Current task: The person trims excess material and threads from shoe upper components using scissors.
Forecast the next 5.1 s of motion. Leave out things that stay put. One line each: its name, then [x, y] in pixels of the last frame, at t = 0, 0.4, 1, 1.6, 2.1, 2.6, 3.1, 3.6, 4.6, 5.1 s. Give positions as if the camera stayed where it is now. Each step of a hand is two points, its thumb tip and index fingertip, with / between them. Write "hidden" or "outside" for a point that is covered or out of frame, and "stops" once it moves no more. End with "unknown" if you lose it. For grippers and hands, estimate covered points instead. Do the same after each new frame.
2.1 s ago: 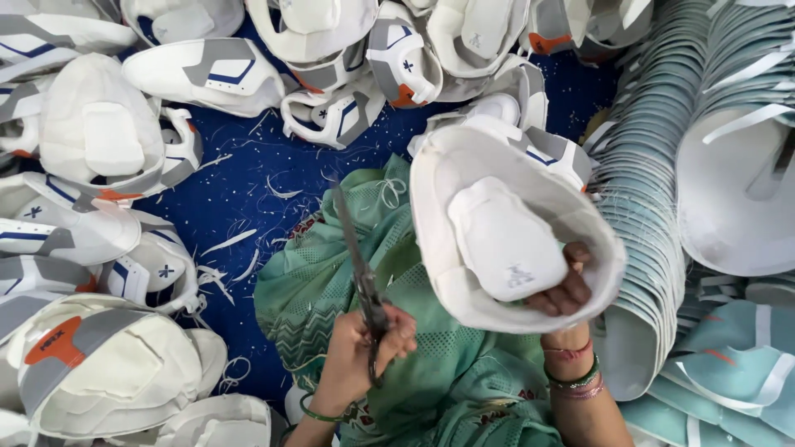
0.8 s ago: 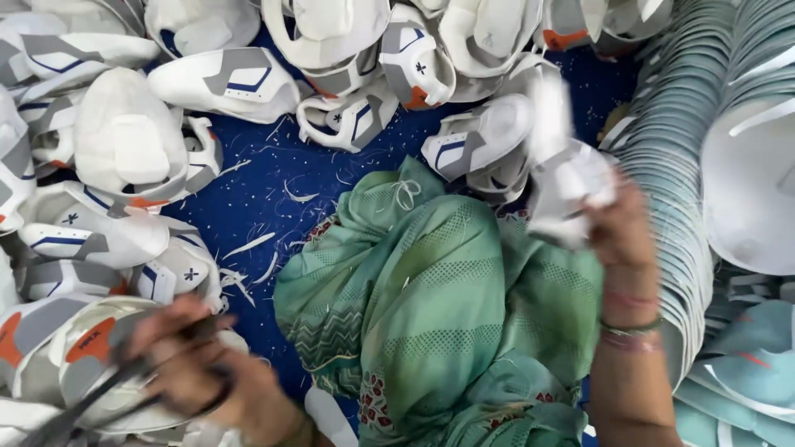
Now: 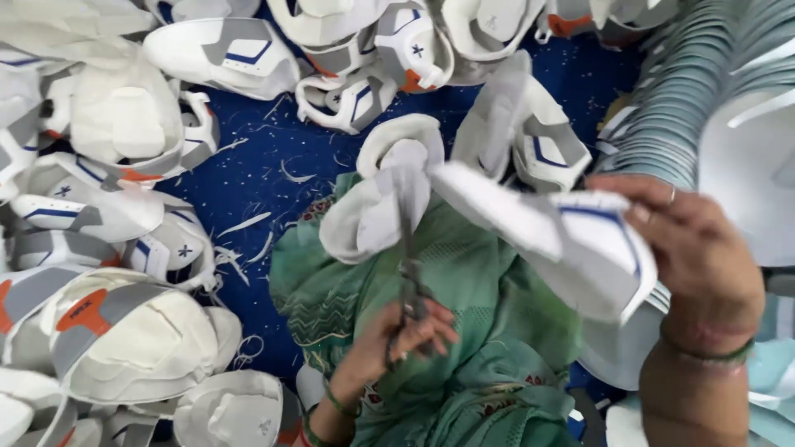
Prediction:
metal scissors with black handles: [410, 273] [470, 267] [438, 250] [372, 235] [370, 254] [375, 281] [373, 273] [375, 271] [387, 260] [329, 240]
white and grey shoe upper: [559, 236] [602, 186] [617, 156] [436, 225] [437, 229] stops
left hand: [424, 323]/[446, 318] [464, 313]/[506, 337] [456, 275]/[476, 283] [403, 256]/[403, 265] [376, 292]/[352, 287] [336, 316]/[333, 288] [323, 287]/[329, 272] [324, 282]/[331, 268] [336, 272]/[343, 261] [358, 276]/[339, 261]
right hand: [630, 215]/[596, 190] [700, 147]/[655, 123] [710, 199]/[680, 164] [471, 233]/[461, 221] [437, 265]/[419, 248] [458, 234]/[456, 231] [456, 236]/[454, 237] [455, 240]/[452, 241] [469, 231]/[468, 232] [443, 233]/[448, 212]

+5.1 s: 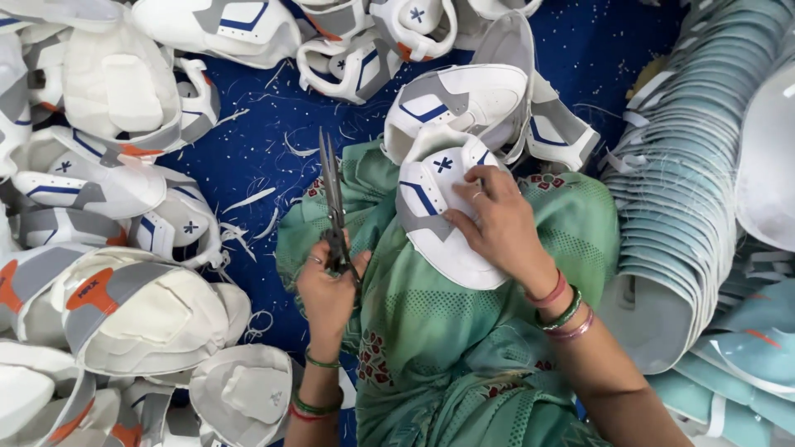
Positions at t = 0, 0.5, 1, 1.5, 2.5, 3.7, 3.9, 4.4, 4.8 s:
metal scissors with black handles: [335, 217] [352, 221] [392, 239] [387, 215] [377, 255] [377, 261] [379, 263] [383, 272] [377, 265]
white and grey shoe upper: [453, 205] [454, 207] [506, 161] [476, 199] [470, 199] [477, 203] [470, 202] stops
left hand: [366, 254]/[347, 239] [386, 261]/[367, 242] [437, 278]/[413, 250] [427, 255]/[412, 251] [333, 278]/[335, 259] [337, 294]/[334, 273] [332, 290]/[334, 269] [336, 298]/[340, 282] [333, 293]/[336, 275]
right hand: [455, 210]/[459, 188] [503, 167]/[501, 155] [530, 172]/[535, 138] [559, 198]/[554, 188] [478, 196]/[475, 201] [472, 236]/[470, 228] [474, 228]/[468, 222] [467, 226]/[468, 223] [469, 221]/[468, 216]

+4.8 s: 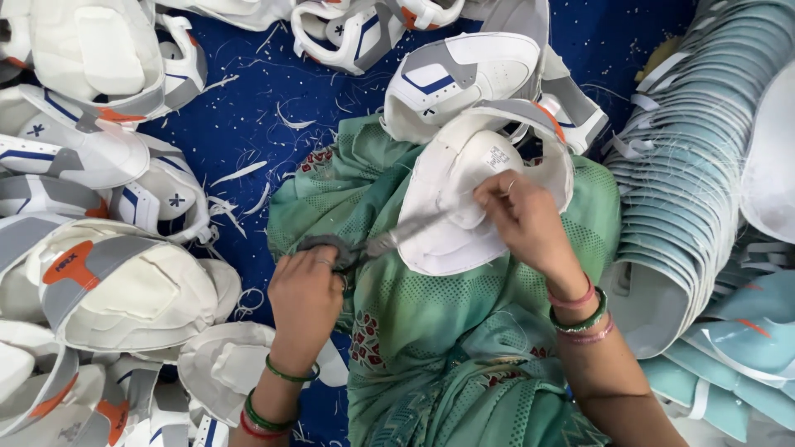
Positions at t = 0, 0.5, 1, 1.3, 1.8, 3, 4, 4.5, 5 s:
metal scissors with black handles: [379, 245] [377, 191] [377, 203] [401, 269] [384, 271] [367, 190] [365, 197] [449, 284] [439, 283]
white and grey shoe upper: [482, 186] [486, 182] [486, 181] [484, 180] [492, 182] [484, 191] [550, 163] [627, 139] [628, 140]
left hand: [331, 271]/[335, 252] [418, 231]/[401, 223] [409, 241]/[393, 227] [408, 336]/[408, 317] [404, 311]/[400, 302] [422, 224]/[405, 221] [422, 231]/[404, 219] [428, 326]/[428, 277] [417, 309]/[407, 290]
right hand: [480, 204]/[479, 198] [651, 210]/[637, 211] [463, 204]/[460, 190] [479, 185]/[468, 188] [500, 177]/[479, 192] [763, 96]/[721, 101] [675, 197]/[567, 154] [745, 193]/[612, 185] [745, 197]/[612, 187]

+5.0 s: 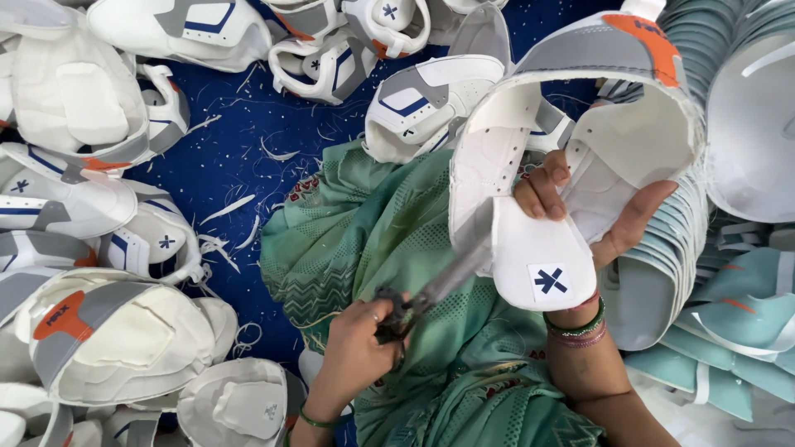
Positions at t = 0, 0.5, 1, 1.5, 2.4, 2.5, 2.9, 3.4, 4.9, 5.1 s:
metal scissors with black handles: [422, 302] [418, 294] [398, 281] [399, 279] [414, 284] [420, 279] [362, 220] [311, 201] [373, 252] [375, 228]
white and grey shoe upper: [574, 149] [580, 150] [570, 153] [576, 132] [612, 128] [594, 123] [556, 119] [429, 207] hidden hidden
white and grey shoe upper: [550, 128] [550, 128] [550, 128] [550, 128] [550, 128] [550, 128] [550, 128] [550, 128] [564, 61] [490, 124]
left hand: [403, 329]/[391, 312] [376, 326]/[378, 304] [388, 313]/[381, 293] [384, 315]/[381, 291] [386, 306]/[379, 289] [387, 299]/[377, 284] [380, 281]/[397, 264] [371, 251]/[369, 226] [407, 271]/[390, 256] [436, 270]/[406, 228]
right hand: [684, 191]/[565, 194] [689, 195]/[575, 184] [680, 184]/[593, 131] [683, 196]/[600, 138] [607, 246]/[573, 172] [644, 225]/[578, 153] [601, 183]/[585, 127] [507, 193]/[492, 164] [625, 65]/[602, 76] [538, 164]/[527, 178]

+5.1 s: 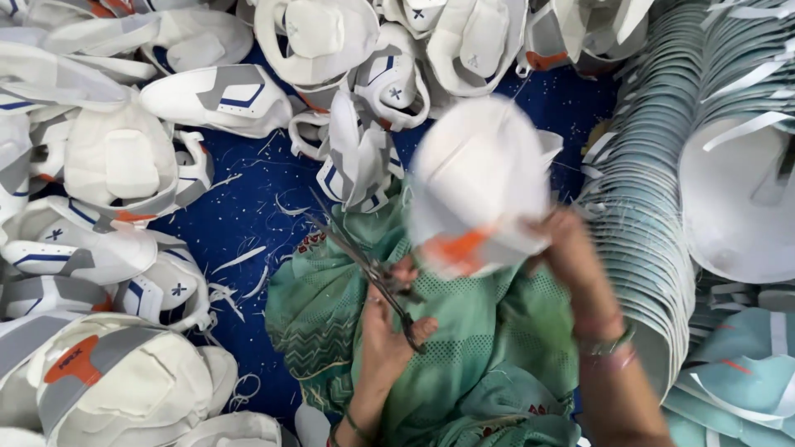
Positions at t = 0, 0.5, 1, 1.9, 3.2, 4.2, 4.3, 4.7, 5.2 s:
metal scissors with black handles: [376, 276] [328, 238] [469, 296] [508, 270] [369, 265] [379, 303] [380, 300] [345, 278] [361, 296]
white and grey shoe upper: [478, 186] [431, 238] [613, 81] [650, 80] [438, 252] [436, 256] [434, 257] [428, 253] [436, 261]
left hand: [432, 316]/[405, 276] [381, 297]/[373, 262] [459, 363]/[487, 328] [476, 344]/[513, 340] [397, 315]/[389, 290] [334, 330]/[337, 308] [333, 319]/[338, 302] [339, 326]/[334, 308] [349, 343]/[340, 323]
right hand: [523, 220]/[515, 233] [473, 250]/[495, 199] [553, 155]/[558, 139] [591, 137]/[599, 127] [462, 273]/[449, 262] [455, 253]/[455, 254] [454, 256]/[452, 258] [448, 244]/[452, 236] [447, 274]/[447, 267]

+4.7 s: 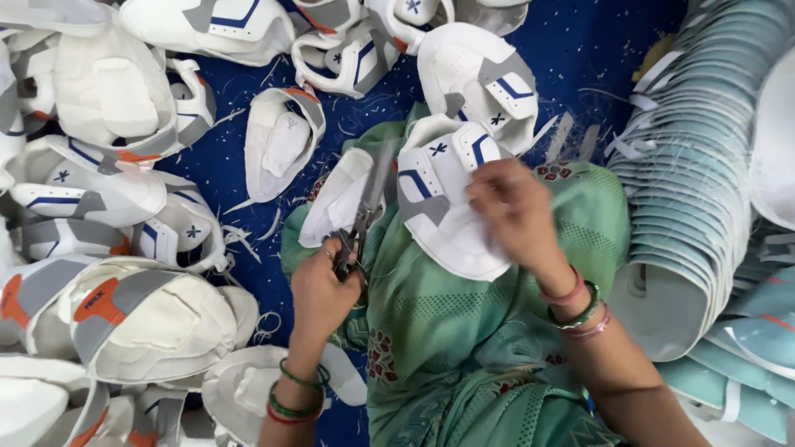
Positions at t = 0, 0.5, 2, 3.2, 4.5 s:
metal scissors with black handles: [361, 221] [378, 240] [374, 245] [378, 263] [372, 209]
white and grey shoe upper: [453, 196] [462, 205] [470, 203] [485, 205] [487, 208]
left hand: [356, 271]/[349, 252] [366, 288]/[357, 268] [430, 279]/[402, 246] [329, 283]/[332, 261] [421, 245]/[397, 228]
right hand: [476, 186]/[482, 177] [473, 219]/[474, 212] [539, 210]/[520, 188] [471, 217]/[468, 218] [492, 301]/[489, 301]

